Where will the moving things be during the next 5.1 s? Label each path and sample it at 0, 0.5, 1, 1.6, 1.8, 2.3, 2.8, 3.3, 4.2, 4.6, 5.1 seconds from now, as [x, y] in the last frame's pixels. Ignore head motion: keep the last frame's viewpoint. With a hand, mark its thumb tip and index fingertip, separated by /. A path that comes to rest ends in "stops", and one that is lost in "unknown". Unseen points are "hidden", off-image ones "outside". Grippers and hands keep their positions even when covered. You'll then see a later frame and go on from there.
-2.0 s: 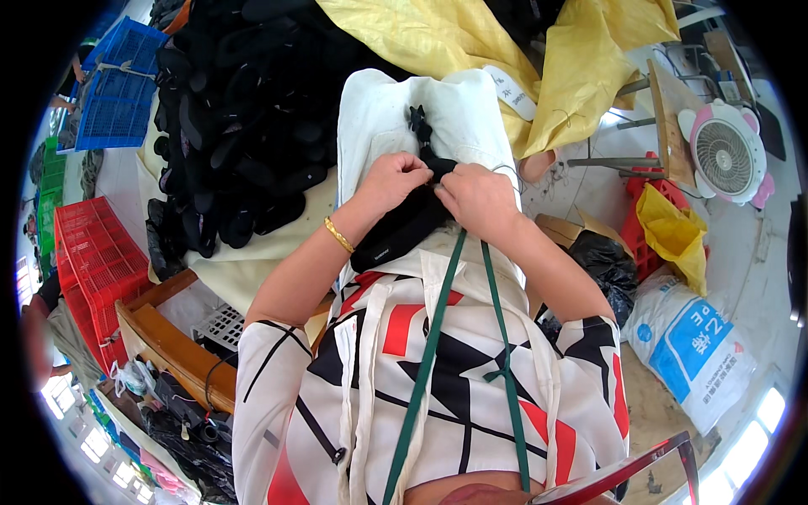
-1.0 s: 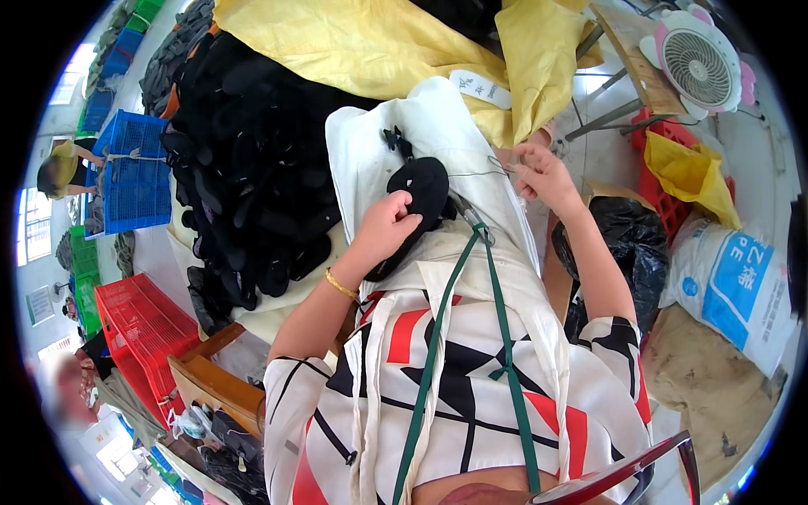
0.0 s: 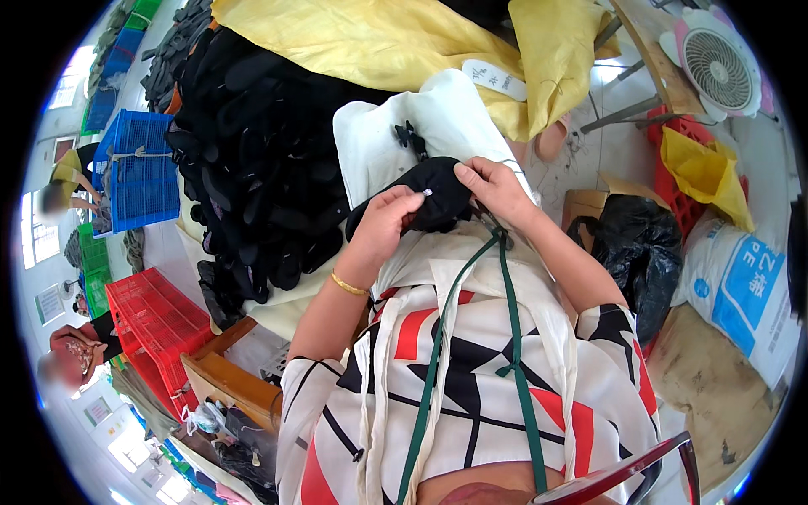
black cloth shoe: [417, 196] [394, 139] [402, 119] hidden hidden hidden hidden hidden hidden hidden hidden
small scissors on green ribbon: [487, 220] [487, 220] [487, 220] [487, 220] [487, 220] [487, 220] [486, 214] [484, 208] [423, 164] [420, 159] [423, 167]
small black bow with rhinestone: hidden hidden hidden hidden [394, 131] [392, 132] [388, 163] [385, 160] [385, 167] [382, 160] [375, 153]
sewing needle with black thread: [510, 164] [500, 156] [492, 149] [450, 101] [436, 87] [444, 108] [373, 136] [428, 87] stops
left hand: [417, 197]/[418, 203] [355, 143]/[394, 136] [449, 183]/[427, 131] [391, 177]/[389, 173] [384, 168]/[380, 164] [394, 140]/[386, 135] [402, 167]/[390, 149] [391, 167]/[385, 162] [395, 170]/[383, 154] [392, 166]/[372, 143] [379, 158]/[370, 149]
right hand: [456, 170]/[457, 177] [440, 124]/[426, 144] [432, 131]/[418, 156] [419, 32]/[412, 48] [451, 105]/[443, 111] [449, 135]/[448, 132] [405, 158]/[403, 149] [460, 211]/[489, 199] [408, 163]/[416, 158] [407, 160]/[418, 156] [420, 172]/[423, 156]

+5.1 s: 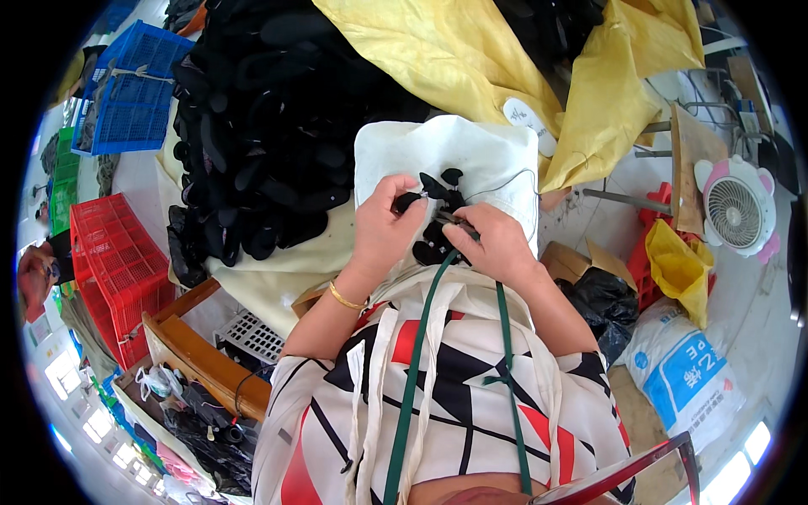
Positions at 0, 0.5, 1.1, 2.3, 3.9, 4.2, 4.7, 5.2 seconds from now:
small scissors on green ribbon: [457, 222] [452, 240] stops
small black bow with rhinestone: [419, 196] [432, 215] [427, 225] [429, 235] [428, 244] [420, 246] [409, 231] [441, 238]
sewing needle with black thread: [511, 178] [511, 178] [465, 214] [451, 232] [441, 241] [430, 239] [668, 202] [609, 205]
left hand: [421, 201]/[413, 187] [428, 218]/[431, 210] [426, 236]/[428, 220] [428, 244]/[435, 226] [433, 257]/[434, 242] [430, 251]/[430, 240] [403, 237]/[407, 225] [444, 241]/[438, 238]
right hand: [456, 230]/[462, 213] [450, 218]/[458, 217] [466, 224]/[456, 212] [460, 240]/[452, 235] [442, 248]/[439, 234] [432, 245]/[437, 241] [706, 197]/[706, 202] [620, 207]/[619, 199]

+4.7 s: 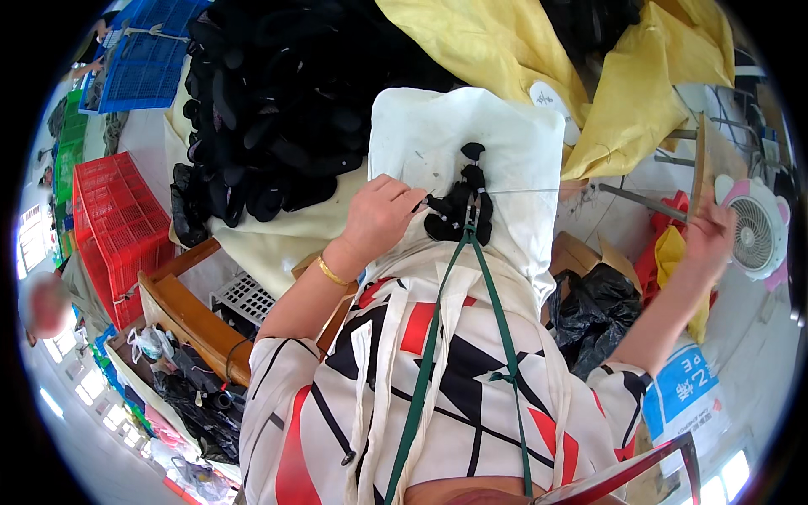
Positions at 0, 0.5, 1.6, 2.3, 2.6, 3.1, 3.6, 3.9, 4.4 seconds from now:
black cloth shoe: hidden hidden hidden [401, 186] [406, 184] [410, 177] stops
small black bow with rhinestone: [425, 201] [459, 212] [519, 161] [524, 159] [515, 173] [435, 197] hidden hidden hidden
sewing needle with black thread: [688, 208] [629, 201] [514, 180] [516, 177] [509, 183] [438, 195] [438, 175] stops
left hand: [417, 207]/[423, 195] [460, 216]/[455, 211] [328, 24]/[310, 23] [362, 263]/[369, 257] [407, 207]/[407, 191] [428, 180]/[426, 179] [418, 167]/[416, 174] stops
right hand: [726, 210]/[725, 216] [639, 205]/[639, 197] [534, 164]/[529, 158] [542, 167]/[534, 162] [532, 179]/[524, 175] [436, 198]/[435, 190] [447, 185]/[444, 183] stops

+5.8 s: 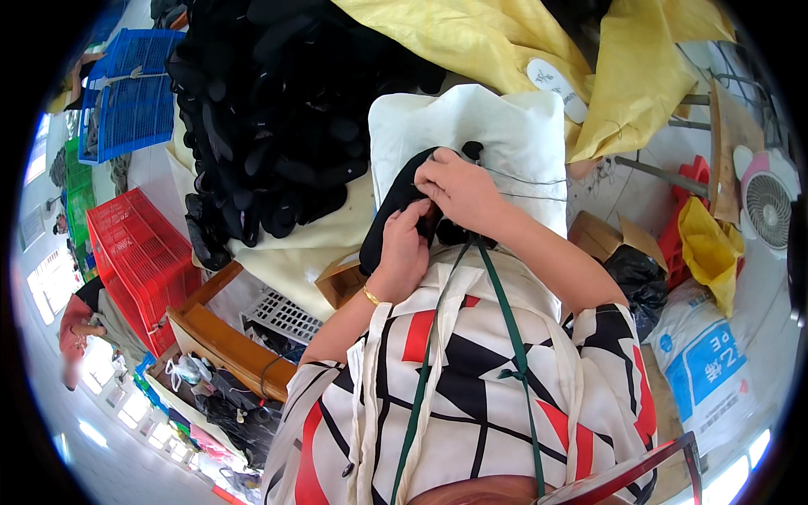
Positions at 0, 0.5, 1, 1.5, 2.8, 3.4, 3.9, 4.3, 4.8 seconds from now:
black cloth shoe: [398, 202] [396, 171] [461, 180] [462, 184] [456, 187] stops
small black bow with rhinestone: hidden hidden hidden hidden [451, 217] [465, 221] [472, 220] [464, 219] [444, 217]
sewing needle with black thread: [418, 184] [657, 135] [722, 271] [709, 254] [461, 221] [470, 224] [477, 221] [465, 214] [466, 191]
left hand: [420, 197]/[430, 199] [408, 166]/[415, 175] [482, 187]/[455, 180] [464, 215]/[447, 214] [441, 210]/[450, 211] [456, 221]/[455, 215] [467, 221]/[463, 216] [467, 229]/[465, 224] [454, 224]/[453, 218]
right hand: [428, 181]/[428, 173] [680, 138]/[679, 143] [738, 268]/[732, 268] [724, 249]/[719, 250] [475, 229]/[470, 223] [476, 233]/[475, 233] [475, 228]/[475, 228] [467, 223]/[470, 203] [468, 196]/[476, 202]

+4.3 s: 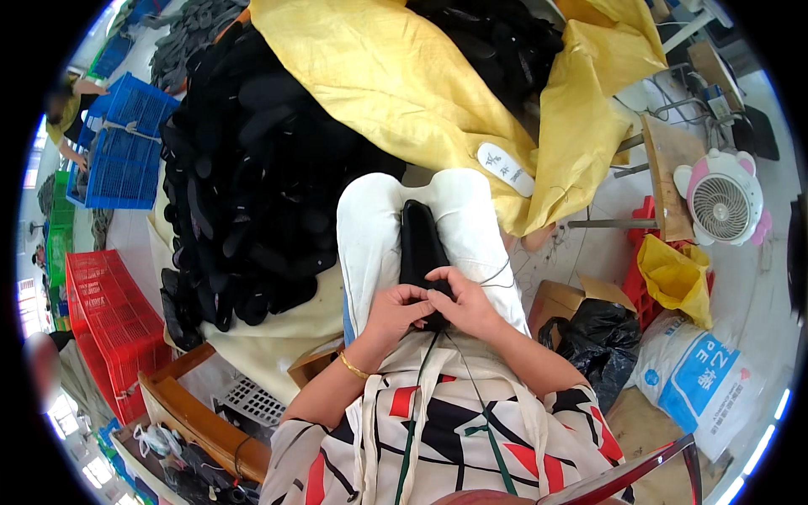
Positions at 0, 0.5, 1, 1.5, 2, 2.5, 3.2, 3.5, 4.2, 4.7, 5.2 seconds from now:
small black bow with rhinestone: [428, 293] [410, 292] [411, 311] [412, 330] stops
sewing needle with black thread: [429, 288] [428, 267] [423, 306] [526, 305] [723, 312] [494, 288] [426, 319] [425, 319] [413, 305] [465, 261] [691, 214]
left hand: [432, 302]/[430, 298] [420, 297]/[418, 292] [424, 315]/[421, 309] [418, 334]/[419, 325] [419, 330]/[420, 323] [417, 335]/[419, 329] [415, 336]/[418, 331] [415, 335]/[418, 330] [413, 336]/[419, 332] [413, 332]/[416, 326] [414, 331]/[416, 323]
right hand: [432, 295]/[433, 278] [430, 271]/[439, 276] [429, 308]/[433, 303] [544, 280]/[537, 293] [742, 311]/[737, 310] [502, 287]/[497, 280] [442, 324]/[435, 317] [437, 320]/[431, 317] [420, 309]/[422, 304] [482, 240]/[471, 250] [684, 195]/[685, 185]

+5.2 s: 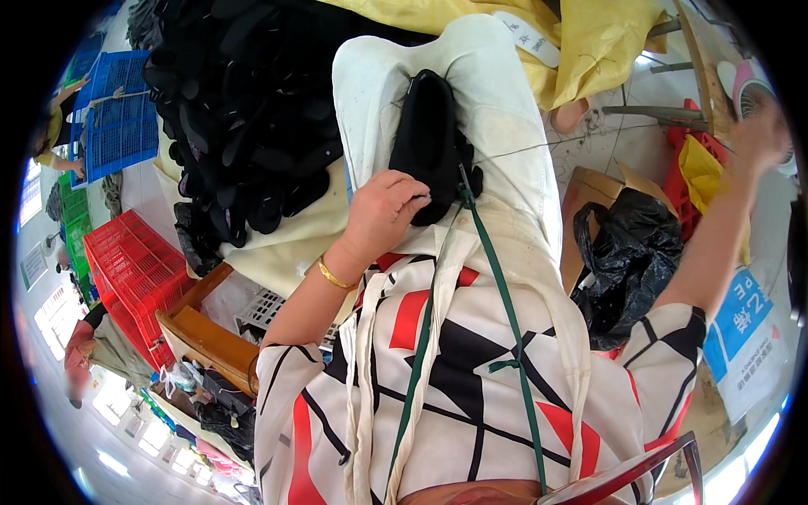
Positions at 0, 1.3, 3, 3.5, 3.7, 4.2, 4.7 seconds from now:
sewing needle with black thread: [745, 104] [430, 192] [420, 128] [449, 132] [460, 134] [487, 140] [452, 184]
right hand: [735, 78]/[734, 69] [444, 206]/[444, 198] [421, 105]/[423, 125] unknown

